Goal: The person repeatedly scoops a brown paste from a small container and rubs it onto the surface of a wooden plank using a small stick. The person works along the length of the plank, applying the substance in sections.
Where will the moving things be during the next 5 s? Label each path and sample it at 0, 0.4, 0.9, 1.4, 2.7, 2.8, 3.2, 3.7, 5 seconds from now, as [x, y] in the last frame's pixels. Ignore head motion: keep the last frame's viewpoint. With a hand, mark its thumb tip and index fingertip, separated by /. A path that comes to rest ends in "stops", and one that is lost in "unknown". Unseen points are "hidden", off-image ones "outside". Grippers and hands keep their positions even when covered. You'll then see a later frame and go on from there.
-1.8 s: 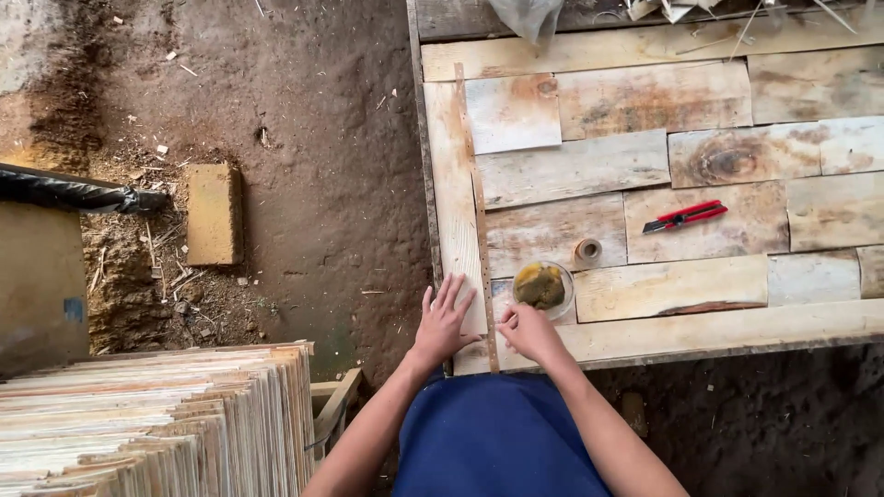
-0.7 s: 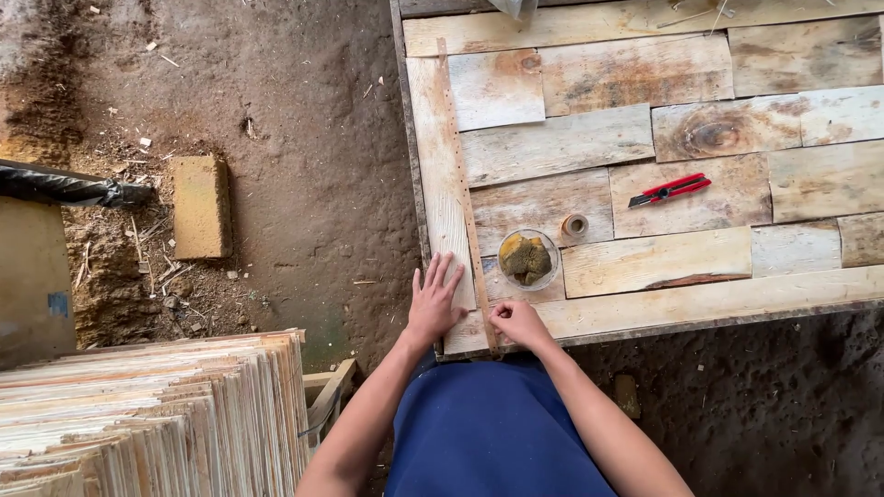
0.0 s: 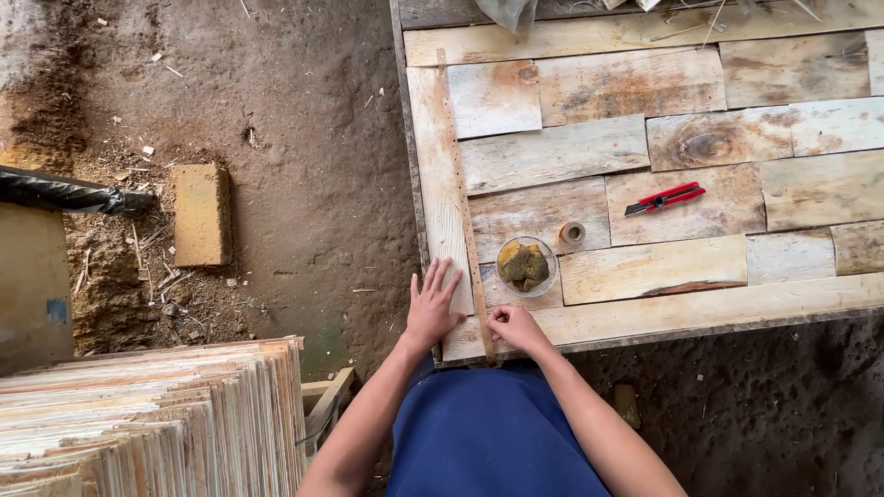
long brown paper tape strip: [464, 206] [463, 206] [467, 181] stops
left hand: [464, 320]/[461, 273] [463, 323]/[461, 274] [467, 303]/[457, 274] [469, 225]/[472, 201] [488, 196]/[498, 172] [488, 195]/[499, 172] [509, 176]/[506, 152] [533, 157]/[530, 126] [538, 189]/[533, 132]
right hand: [488, 326]/[488, 326] [489, 324]/[489, 324] [524, 279]/[518, 268] [582, 204]/[590, 194] [636, 145]/[644, 138] stops

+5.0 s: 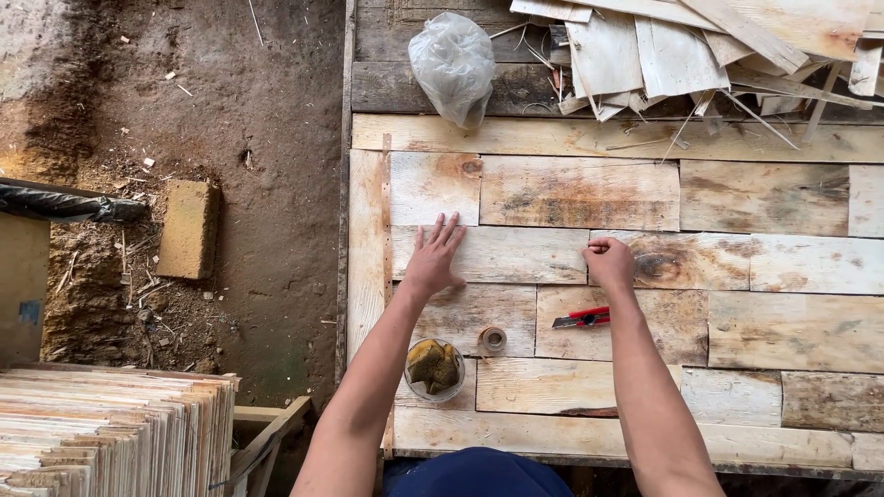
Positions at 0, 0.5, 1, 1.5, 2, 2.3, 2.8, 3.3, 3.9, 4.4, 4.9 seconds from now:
left hand: [463, 289]/[466, 230] [463, 288]/[467, 229] [414, 247]/[406, 231] [369, 296]/[366, 281] [344, 335]/[344, 325] [346, 338]/[348, 327] [349, 347]/[348, 334] [361, 285]/[361, 269] [364, 256]/[365, 239] stops
right hand: [582, 254]/[588, 248] [582, 255]/[588, 249] [567, 255]/[570, 248] [424, 388]/[424, 358] [419, 360]/[420, 359] [429, 359]/[426, 357] [430, 360]/[430, 356] [422, 339]/[423, 342] [384, 192]/[399, 191] [380, 187]/[391, 185] [388, 191]/[393, 193]

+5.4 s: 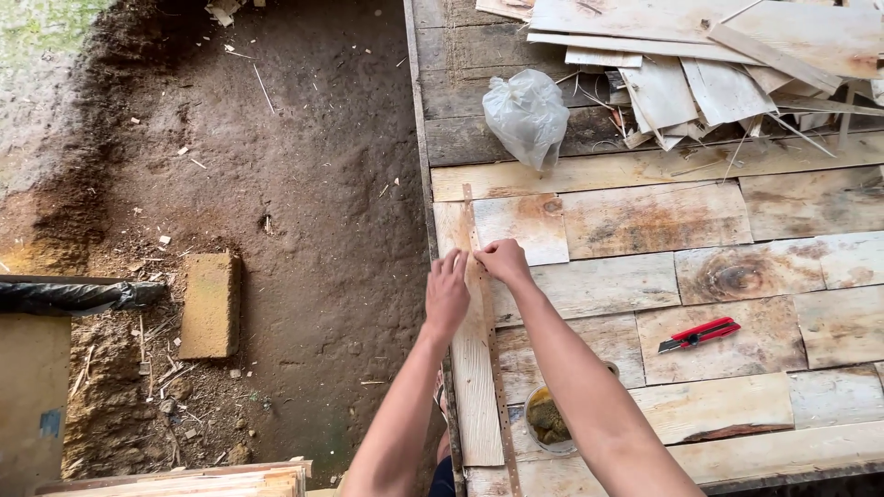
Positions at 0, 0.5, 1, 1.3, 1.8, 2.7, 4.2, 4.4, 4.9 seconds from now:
left hand: [458, 280]/[467, 255] [456, 254]/[474, 228] [455, 258]/[473, 233] [456, 263]/[473, 241] [457, 267]/[474, 243] [463, 320]/[463, 283] [468, 331]/[463, 297] [465, 327]/[461, 293] [457, 297]/[463, 273]
right hand: [477, 257]/[478, 256] [477, 262]/[477, 259] [480, 262]/[480, 264] [488, 267]/[487, 265] [530, 325]/[528, 320] [546, 401]/[536, 391] [546, 422]/[536, 391] [546, 410]/[547, 387] [487, 267]/[488, 263]

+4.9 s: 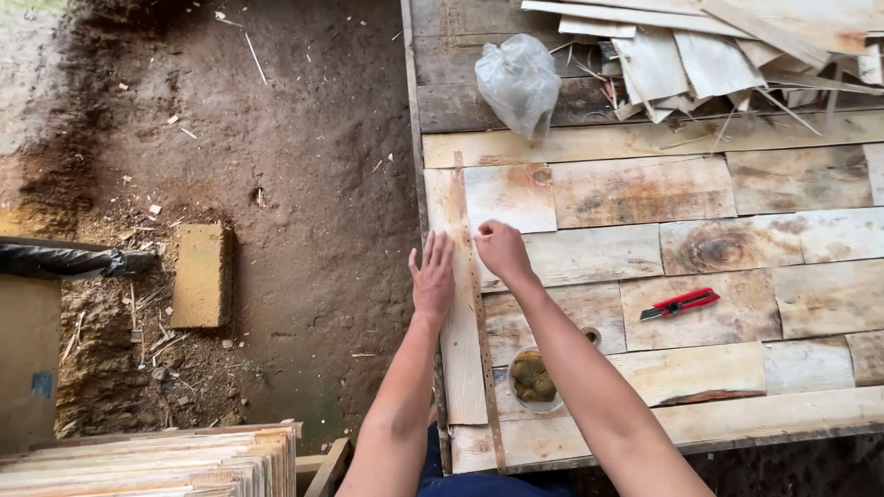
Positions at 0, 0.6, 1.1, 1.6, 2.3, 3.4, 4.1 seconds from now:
left hand: [447, 266]/[454, 242] [448, 263]/[452, 242] [448, 264]/[452, 243] [449, 265]/[453, 243] [450, 267]/[454, 243] [487, 290]/[470, 269] [485, 295]/[467, 272]
right hand: [477, 236]/[478, 232] [456, 223]/[472, 215] [463, 222]/[466, 223] [463, 224]/[467, 231] [465, 236]/[473, 241] [514, 297]/[514, 256] [495, 280]/[494, 274]

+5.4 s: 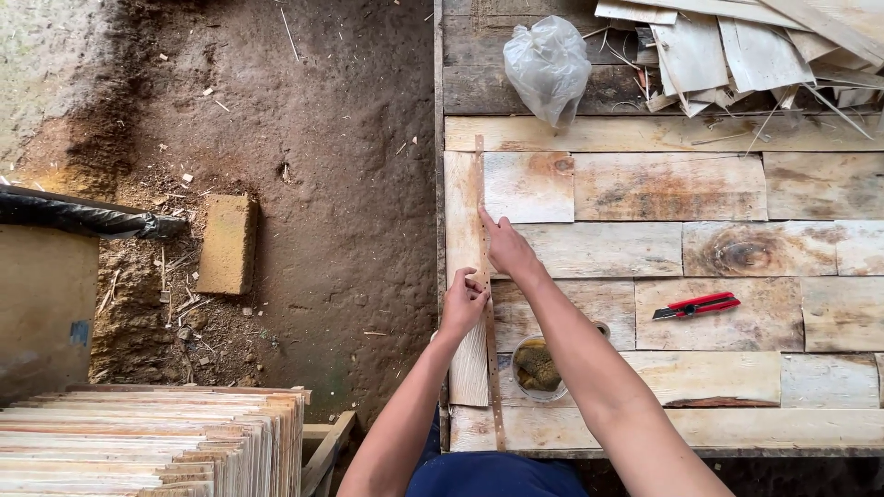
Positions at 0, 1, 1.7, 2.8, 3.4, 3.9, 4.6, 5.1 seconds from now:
left hand: [486, 294]/[475, 272] [488, 297]/[477, 275] [487, 299]/[478, 267] [488, 308]/[477, 277] [489, 325]/[478, 288] [486, 347]/[469, 311] [493, 353]/[468, 322] [488, 352]/[469, 322]
right hand: [502, 246]/[480, 209] [506, 249]/[483, 220] [507, 249]/[480, 221] [501, 253]/[484, 242] [529, 325]/[526, 322] [526, 370]/[530, 347] [525, 362]/[529, 349] [531, 355]/[538, 365]

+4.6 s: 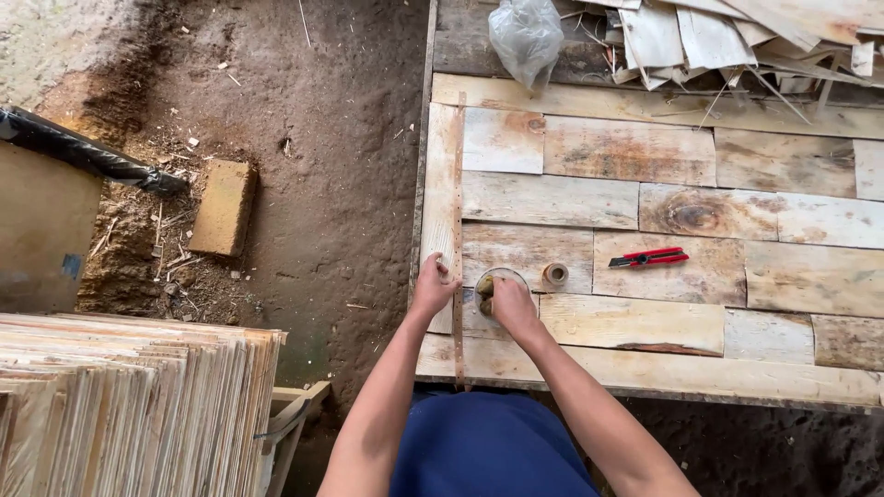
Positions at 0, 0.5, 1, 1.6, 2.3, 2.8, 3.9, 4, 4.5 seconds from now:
left hand: [460, 282]/[440, 255] [457, 286]/[442, 258] [457, 288]/[443, 259] [449, 286]/[439, 254] [452, 289]/[442, 256] [450, 295]/[441, 264] [427, 238]/[431, 222] [437, 242]/[439, 212] [443, 333]/[442, 270]
right hand: [491, 300]/[496, 289] [496, 287]/[501, 299] [479, 210]/[475, 214] [450, 180]/[462, 180] [458, 190]/[462, 193] [456, 191]/[461, 200] [457, 259]/[457, 261] [460, 267]/[461, 269] [479, 285]/[477, 285]

